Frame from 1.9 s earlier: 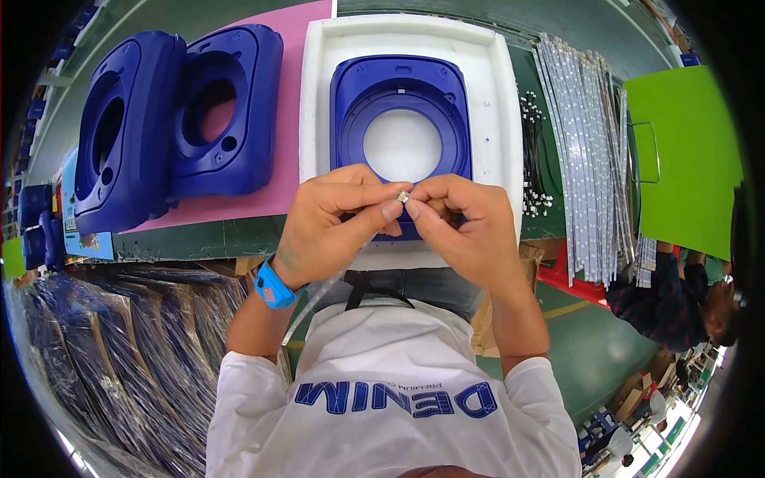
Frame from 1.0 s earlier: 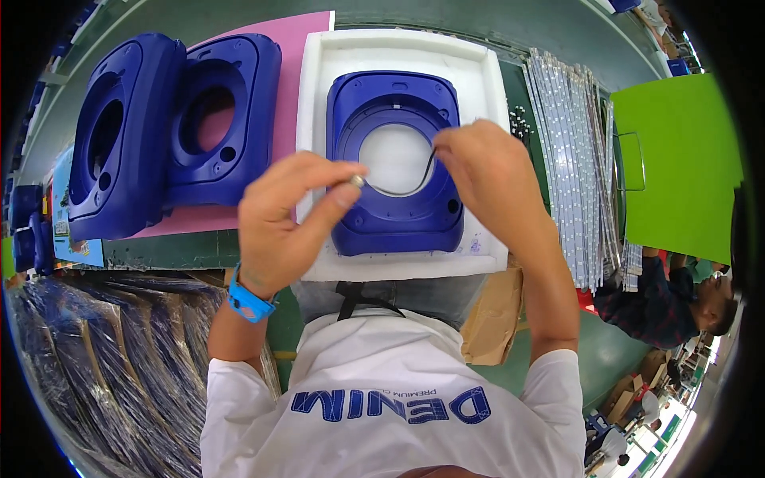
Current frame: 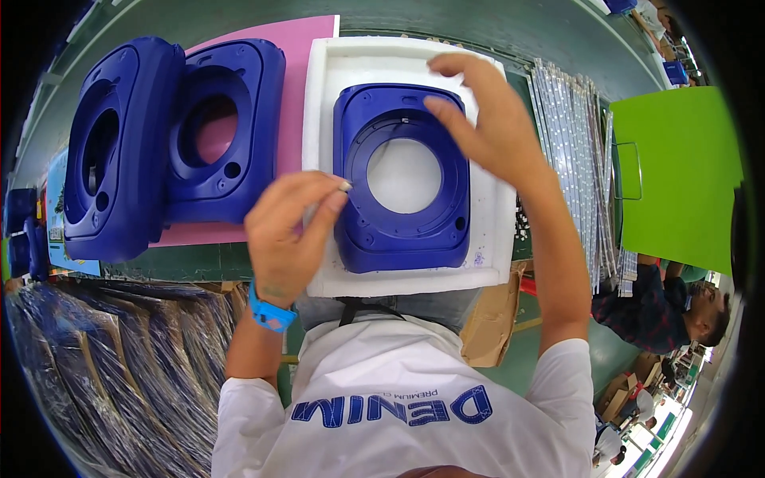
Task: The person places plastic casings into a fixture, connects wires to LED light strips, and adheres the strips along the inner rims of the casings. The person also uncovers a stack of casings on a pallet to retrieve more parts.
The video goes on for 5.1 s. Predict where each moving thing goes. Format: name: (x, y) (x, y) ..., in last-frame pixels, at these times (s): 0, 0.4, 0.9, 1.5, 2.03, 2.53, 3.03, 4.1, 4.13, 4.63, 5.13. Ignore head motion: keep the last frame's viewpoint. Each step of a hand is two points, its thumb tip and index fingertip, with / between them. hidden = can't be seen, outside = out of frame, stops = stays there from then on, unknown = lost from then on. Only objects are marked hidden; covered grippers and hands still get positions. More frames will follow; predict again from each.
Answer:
white LED strip: (341, 188) (371, 150) (388, 121) (293, 253) (406, 228) (398, 228) (394, 234) (401, 234) (401, 234) (399, 232) (411, 231)
black wire with white connectors: (362, 141) (383, 126) (430, 67) stops
left hand: (347, 198)/(350, 188) (366, 158)/(370, 145) (371, 136)/(377, 124) (383, 122)/(384, 118) (377, 122)/(386, 116) (389, 109)/(404, 89) (403, 118)/(408, 81) (418, 141)/(429, 126) (419, 141)/(429, 127) (422, 155)/(423, 137) (400, 283)/(407, 227)
right hand: (421, 107)/(421, 86) (346, 61)/(369, 78) (432, 105)/(445, 85) (362, 337)/(347, 327) (537, 186)/(534, 163) (513, 162)/(508, 140) (484, 158)/(480, 129) (456, 168)/(458, 158) (455, 169)/(458, 158) (454, 173)/(456, 166) (434, 197)/(447, 176)

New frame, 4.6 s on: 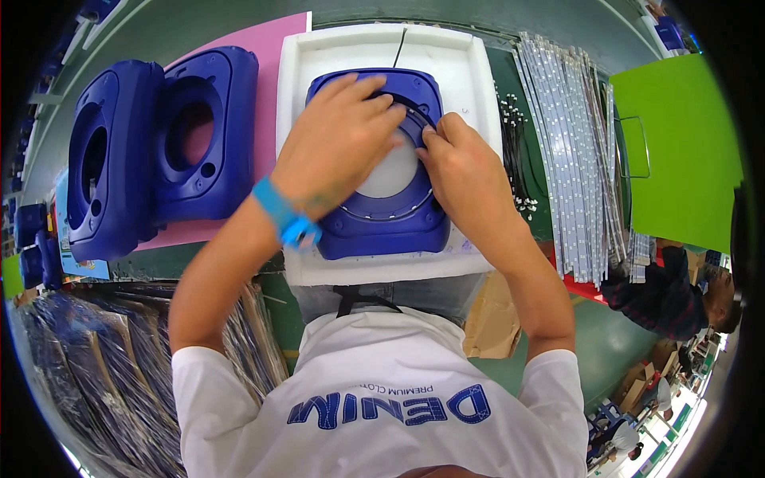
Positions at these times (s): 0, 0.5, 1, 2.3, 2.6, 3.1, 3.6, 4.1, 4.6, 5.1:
blue plastic casing: (378, 164) (378, 164) (344, 20) outside stops
blue plastic casing: (111, 160) (111, 160) (111, 160) (405, 177) (395, 168) (382, 178) stops
white LED strip: (380, 219) (389, 217) (400, 66) hidden hidden hidden hidden hidden hidden hidden
left hand: (395, 138)/(394, 119) (382, 272)/(382, 213) (287, 250)/(283, 235) (417, 311)/(440, 227) (403, 295)/(443, 231) (409, 286)/(427, 215) (401, 275)/(401, 234) (401, 273)/(401, 236) (400, 269)/(402, 238) (398, 263)/(402, 234)
right hand: (433, 155)/(436, 146) (410, 180)/(422, 157) (426, 127)/(412, 69) (501, 133)/(459, 109) (523, 76)/(505, 65) (523, 155)/(528, 158) (525, 150)/(533, 154) (541, 137)/(541, 143) (544, 155)/(551, 160) (544, 156)/(549, 160)

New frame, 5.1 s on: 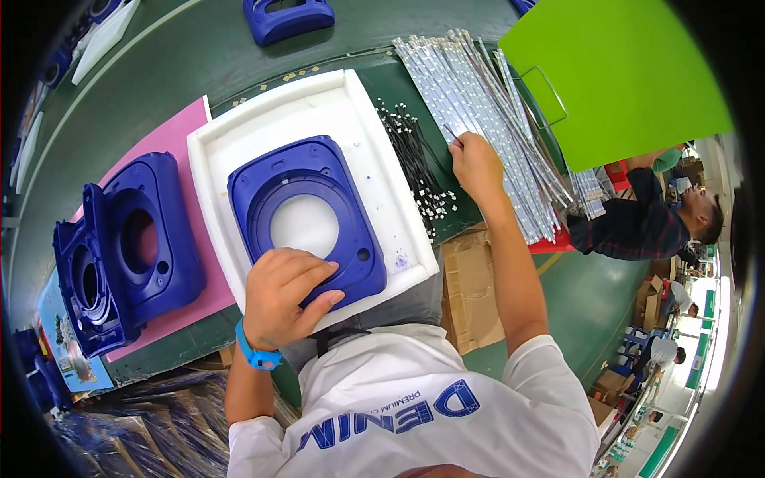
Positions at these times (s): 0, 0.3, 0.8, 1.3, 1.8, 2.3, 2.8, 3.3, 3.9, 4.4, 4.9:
white LED strip: hidden hidden (450, 150) (441, 175) (183, 310) (219, 320) (253, 365) (281, 240) (284, 240) (284, 243) (284, 247)
black wire with white connectors: (452, 134) (450, 136) (426, 161) (389, 203) (329, 271) (300, 241) (294, 247) (296, 236) (292, 238) (297, 246) (292, 244)
left hand: (341, 296)/(333, 270) (340, 295)/(334, 269) (326, 295)/(326, 269) (301, 193)/(279, 133) (97, 131)/(107, 99) (211, 233)/(253, 209) (279, 245)/(290, 236) (282, 249)/(291, 223) (284, 251)/(284, 225) (288, 258)/(292, 236) (283, 258)/(286, 231)
right hand: (453, 146)/(460, 148) (454, 151)/(461, 154) (487, 230)/(493, 220) (478, 253)/(485, 243) (349, 281)/(348, 275) (315, 255)/(306, 250) (300, 253)/(298, 235) (303, 241)/(296, 238) (298, 244)/(301, 246) (307, 251)/(306, 249) (302, 251)/(298, 252)

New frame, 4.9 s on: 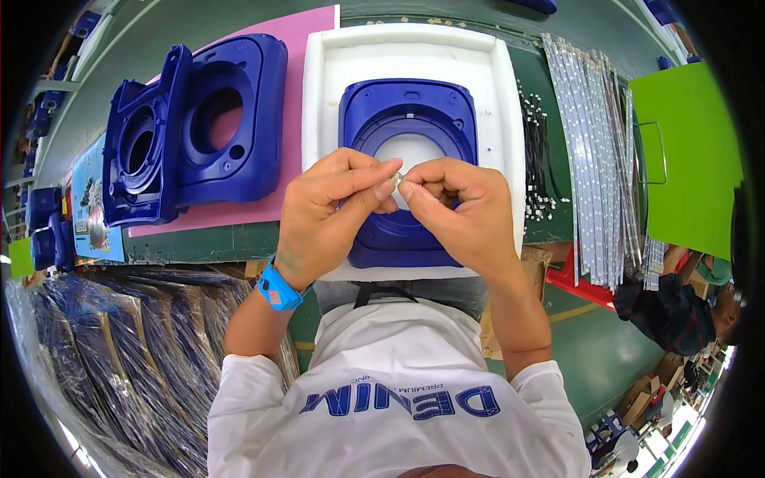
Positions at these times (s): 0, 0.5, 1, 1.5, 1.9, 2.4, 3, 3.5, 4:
white LED strip: (393, 179) (387, 173) (385, 174) (289, 135) (378, 186) (264, 222) (266, 225) (375, 150) (354, 126)
black wire with white connectors: (402, 180) (396, 173) (393, 173) (352, 157) (428, 171) (419, 152) (416, 158) (414, 170) (385, 146)
left hand: (386, 191)/(403, 163) (380, 184)/(393, 155) (377, 187)/(394, 161) (287, 150)/(287, 112) (372, 192)/(376, 179) (397, 194)/(396, 187) (395, 193)/(397, 187) (370, 156)/(371, 149) (349, 132)/(350, 120)
right hand: (410, 191)/(404, 191) (402, 183)/(395, 177) (396, 179)/(392, 176) (415, 175)/(414, 168) (422, 129)/(418, 119) (431, 125)/(425, 118) (426, 130)/(426, 127) (427, 126)/(420, 120) (418, 76)/(424, 69)

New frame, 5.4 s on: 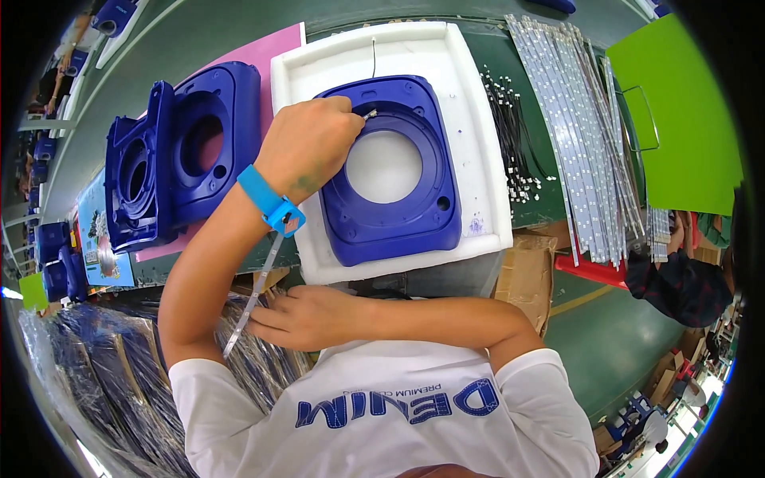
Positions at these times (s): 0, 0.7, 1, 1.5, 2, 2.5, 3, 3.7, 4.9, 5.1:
blue plastic casing: (385, 168) (383, 169) (386, 168) (387, 168) (384, 167) (384, 167) (384, 167) (384, 167) outside outside
white LED strip: (270, 259) (362, 242) (390, 231) (385, 218) (388, 221) (381, 219) (385, 220) (386, 221) outside outside
black wire with white connectors: (374, 57) (374, 57) (374, 57) (374, 57) (374, 57) (374, 57) (374, 57) (374, 57) outside hidden
left hand: (351, 132)/(356, 127) (348, 123)/(354, 115) (355, 121)/(359, 116) (359, 122)/(367, 103) (366, 128)/(357, 101) (382, 145)/(382, 121) (401, 129)/(404, 122) (386, 108)/(390, 89) (186, 172)/(146, 144) (187, 175)/(154, 143)
right hand: (285, 330)/(262, 320) (449, 276)/(442, 257) (522, 204)/(527, 182) (479, 128)/(474, 103) (460, 125)/(455, 99) (432, 145)/(413, 123) (435, 154)/(437, 140) (437, 156)/(439, 147) outside outside

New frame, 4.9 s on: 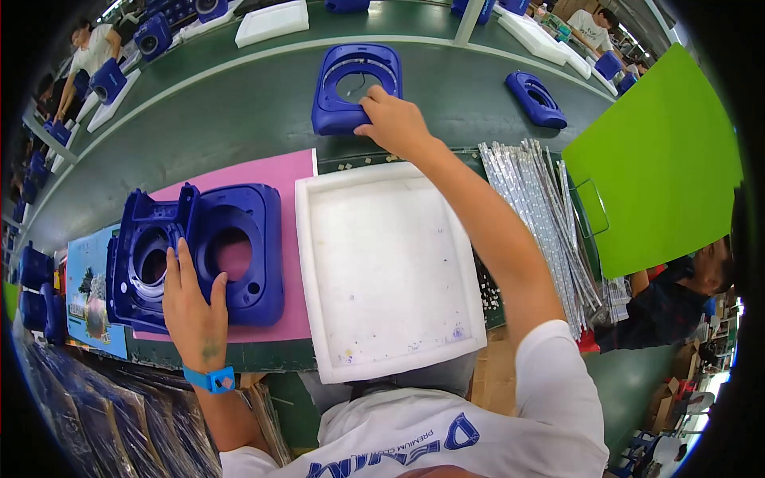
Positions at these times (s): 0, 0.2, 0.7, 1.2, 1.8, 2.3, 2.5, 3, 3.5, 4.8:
blue plastic casing: (357, 88) (358, 95) (367, 111) stops
blue plastic casing: (153, 257) (154, 251) (162, 230) (395, 275) (393, 286) stops
white LED strip: (357, 61) (359, 74) (363, 80) (363, 80) hidden hidden hidden hidden hidden hidden
white LED strip: hidden hidden hidden hidden hidden hidden (515, 248) (522, 251) (512, 275) (352, 306)
left hand: (215, 276)/(180, 241) (210, 276)/(183, 239) (194, 275)/(173, 231) (343, 294)/(347, 264) (354, 322)/(342, 280) (369, 324)/(377, 313) (372, 325)/(378, 314) (373, 322)/(380, 311) (350, 301)/(342, 261) (352, 311)/(361, 295)
right hand: (362, 133)/(364, 109) (359, 126)/(366, 107) (399, 279)/(391, 240) (435, 261)/(437, 226) (427, 270)/(436, 238) (516, 240)/(522, 237) (520, 253)/(528, 251) (524, 253)/(530, 253) (515, 296)/(515, 291) (515, 232)/(514, 231)

